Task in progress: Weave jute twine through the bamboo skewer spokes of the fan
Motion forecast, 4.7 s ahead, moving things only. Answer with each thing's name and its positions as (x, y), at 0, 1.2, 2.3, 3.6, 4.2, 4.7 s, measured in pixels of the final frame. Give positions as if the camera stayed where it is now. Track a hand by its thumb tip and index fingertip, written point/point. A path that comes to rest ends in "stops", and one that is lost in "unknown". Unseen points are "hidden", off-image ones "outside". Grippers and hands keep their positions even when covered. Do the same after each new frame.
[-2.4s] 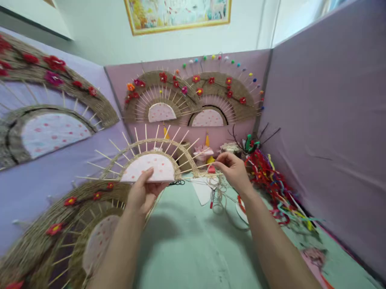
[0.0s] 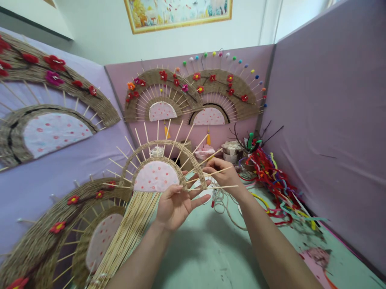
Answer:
unfinished bamboo skewer fan with dotted center: (159, 165) (170, 165) (161, 162) (176, 164) (173, 162) (162, 159)
strand of jute twine: (212, 183) (215, 179) (221, 176) (214, 178) (220, 173) (219, 175)
left hand: (185, 187)/(189, 172) (187, 190)/(196, 175) (184, 186)/(191, 177) (181, 191)/(189, 185) (177, 190)/(185, 185) (164, 192)/(173, 189)
right hand: (203, 168)/(209, 173) (213, 166)/(214, 170) (222, 165)/(220, 166) (208, 168)/(209, 171) (219, 162)/(218, 164) (220, 166)/(220, 169)

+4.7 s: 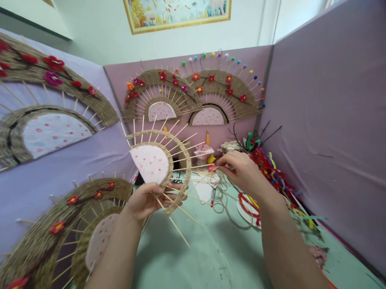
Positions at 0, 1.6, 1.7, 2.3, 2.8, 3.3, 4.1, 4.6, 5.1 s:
unfinished bamboo skewer fan with dotted center: (162, 159) hidden hidden (114, 161) (154, 165) (171, 169) (170, 169) (169, 171) (179, 171)
strand of jute twine: (218, 175) (216, 172) (218, 169) (245, 166) (215, 177) (203, 180) (211, 171) (217, 169) (209, 162)
right hand: (219, 166)/(219, 169) (216, 164)/(216, 175) (220, 159)/(220, 169) (286, 139)/(268, 142) (213, 174)/(209, 165) (204, 177)/(201, 182) (212, 168)/(216, 174) (215, 163)/(218, 168) (209, 159)/(210, 162)

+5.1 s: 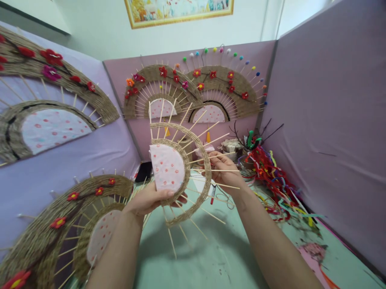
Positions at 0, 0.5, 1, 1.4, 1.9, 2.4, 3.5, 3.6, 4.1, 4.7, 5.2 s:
unfinished bamboo skewer fan with dotted center: (179, 169) (181, 173) (176, 172) (165, 171) (166, 174) (176, 180) (171, 184) (171, 184) (169, 185) (169, 188) (170, 192)
strand of jute twine: (210, 159) (208, 168) (204, 174) (201, 174) (205, 169) (204, 169) (202, 170) (203, 169) (211, 173) (211, 171) (212, 170)
left hand: (175, 191)/(181, 187) (169, 170)/(170, 166) (158, 168)/(160, 164) (148, 167)/(148, 164) (149, 169)/(151, 166) (162, 172)/(164, 168) (157, 172)/(160, 167) (157, 171)/(160, 167) (156, 172)/(159, 166) (159, 174)/(161, 168) (162, 176)/(167, 172)
right hand: (210, 156)/(211, 159) (206, 165)/(210, 171) (200, 173)/(211, 177) (200, 173)/(205, 176) (205, 167)/(207, 170) (202, 167)/(202, 171) (200, 167)/(209, 171) (201, 167)/(209, 171) (209, 173)/(210, 170) (210, 171)/(211, 165) (212, 172)/(213, 169)

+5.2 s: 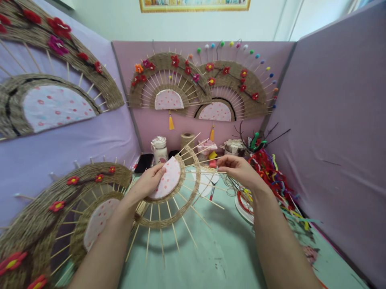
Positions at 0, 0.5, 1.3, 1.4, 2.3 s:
strand of jute twine: (217, 167) (209, 164) (211, 169) (211, 168) (221, 163)
left hand: (165, 168)/(169, 165) (169, 170)/(173, 165) (168, 170)/(171, 164) (168, 170)/(171, 164) (172, 174)/(175, 170)
right hand: (217, 169)/(218, 166) (208, 163)/(210, 167) (212, 167)/(213, 170) (211, 167)/(216, 172) (223, 163)/(223, 165)

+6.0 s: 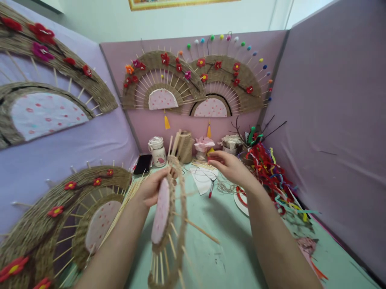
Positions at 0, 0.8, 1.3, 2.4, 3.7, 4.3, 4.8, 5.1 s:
unfinished bamboo skewer fan with dotted center: (168, 217) (188, 229) (187, 228) (188, 243) (189, 236) (187, 236) stops
strand of jute twine: (209, 164) (197, 178) hidden (214, 163) (195, 172) (198, 169) (214, 159) (219, 159)
left hand: (173, 170)/(174, 172) (191, 180)/(188, 186) (189, 177)/(192, 173) (199, 187)/(205, 194) (194, 180)/(198, 189) (189, 177)/(192, 169) stops
right hand: (210, 162)/(207, 157) (192, 178)/(190, 175) unknown

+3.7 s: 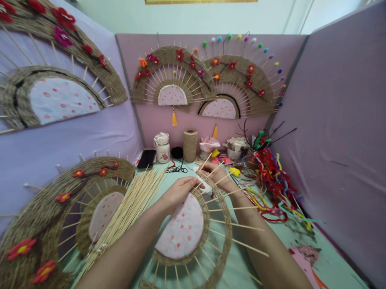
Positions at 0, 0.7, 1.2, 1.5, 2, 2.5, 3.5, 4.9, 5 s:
unfinished bamboo skewer fan with dotted center: (194, 233) (191, 232) (191, 233) (190, 231) (189, 225) (184, 236) (182, 228) (191, 220) (191, 220)
strand of jute twine: (200, 170) (204, 168) (221, 159) (227, 160) (213, 178) (208, 183) (219, 163) (213, 175) (213, 175)
left hand: (202, 178)/(204, 188) (197, 175)/(199, 167) (197, 177)/(199, 169) (197, 176)/(198, 168) (187, 168)/(188, 162) (191, 170)/(195, 169) (181, 163)/(185, 162) (175, 160)/(190, 165) (175, 160)/(190, 164)
right hand: (197, 171)/(199, 173) (202, 168)/(204, 170) (222, 158)/(222, 160) (227, 156)/(227, 158) (216, 181)/(213, 181) (211, 183)/(207, 183) (224, 159)/(217, 162) (214, 173)/(211, 180) (215, 172)/(211, 180)

